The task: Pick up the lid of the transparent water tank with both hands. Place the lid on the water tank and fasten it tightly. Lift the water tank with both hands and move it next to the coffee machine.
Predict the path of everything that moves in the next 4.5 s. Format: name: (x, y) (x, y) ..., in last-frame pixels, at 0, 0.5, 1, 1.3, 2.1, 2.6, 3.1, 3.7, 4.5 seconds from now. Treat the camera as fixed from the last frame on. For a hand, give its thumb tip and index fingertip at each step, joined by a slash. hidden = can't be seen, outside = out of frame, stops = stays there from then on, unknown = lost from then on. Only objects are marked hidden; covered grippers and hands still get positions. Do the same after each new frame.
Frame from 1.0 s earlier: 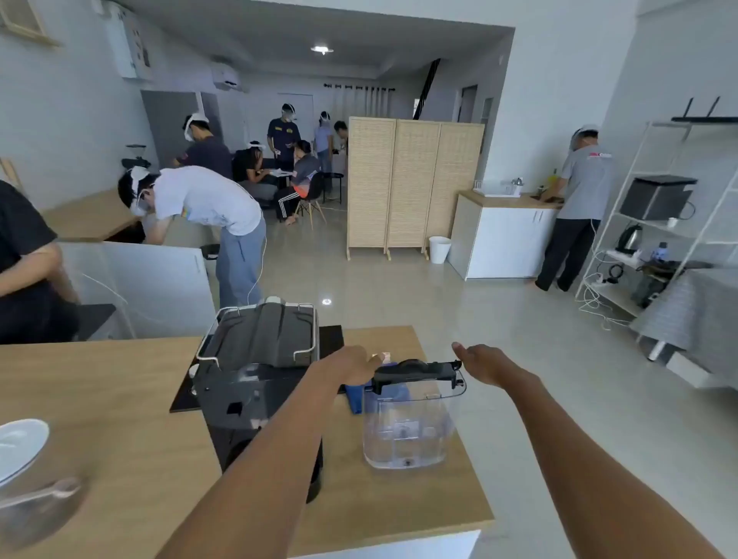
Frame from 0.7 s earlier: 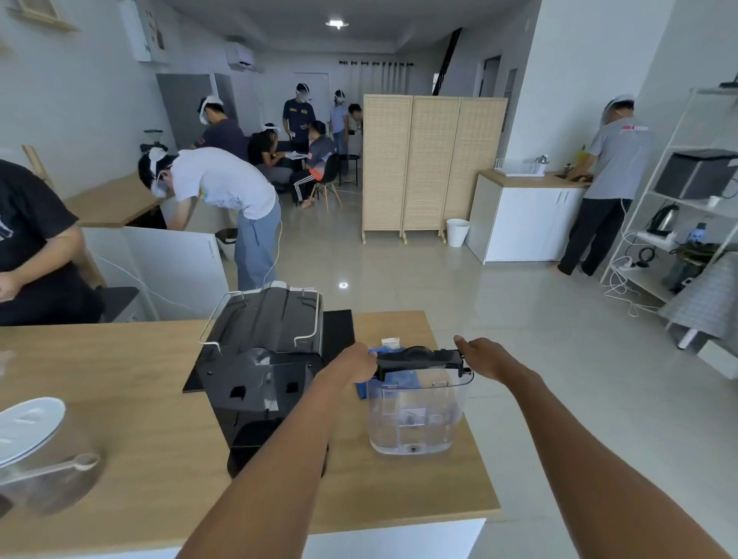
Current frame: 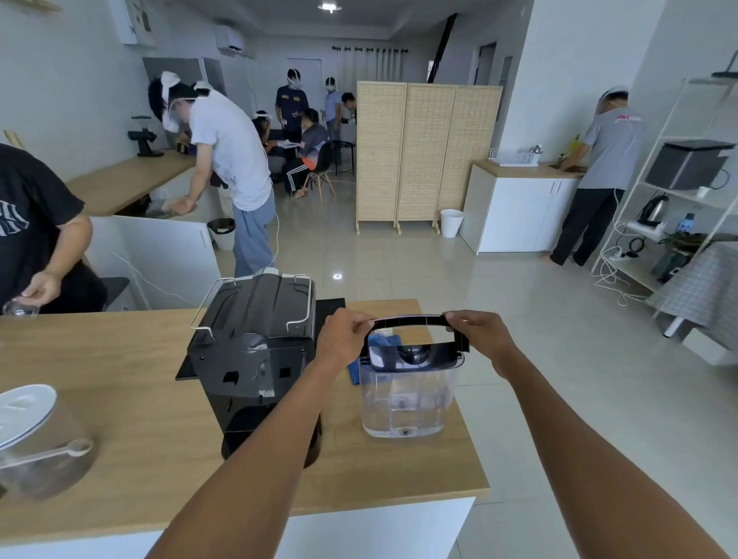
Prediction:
transparent water tank: (406, 395) (406, 395) (406, 395) (406, 395) (410, 397) (408, 398) (402, 396) (352, 408) (243, 418)
black water tank lid: (411, 322) (412, 336) (412, 351) (412, 354) (412, 353) (410, 353) (406, 350) (355, 344) (245, 354)
left hand: (368, 323)/(370, 336) (376, 337)/(375, 347) (377, 362)/(378, 345) (378, 368)/(379, 345) (402, 396)/(377, 338) (398, 386)/(381, 335) (383, 388)/(372, 332) (322, 399)/(307, 326) (210, 404)/(198, 339)
right hand: (447, 315)/(443, 318) (451, 334)/(447, 327) (449, 364)/(450, 345) (447, 370)/(447, 350) (434, 403)/(449, 338) (431, 399)/(443, 339) (425, 397)/(439, 332) (384, 401)/(397, 324) (272, 411)/(286, 332)

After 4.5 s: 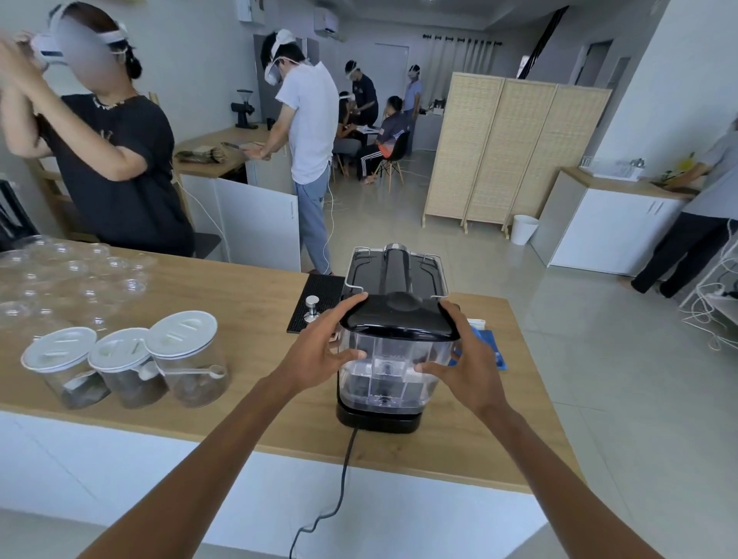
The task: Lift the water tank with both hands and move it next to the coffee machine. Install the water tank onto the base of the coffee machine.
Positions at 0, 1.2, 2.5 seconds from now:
left hand: (369, 353)/(363, 295) (358, 350)/(354, 295) (358, 345)/(340, 304)
right hand: (414, 372)/(437, 303) (405, 371)/(434, 313) (404, 364)/(449, 319)

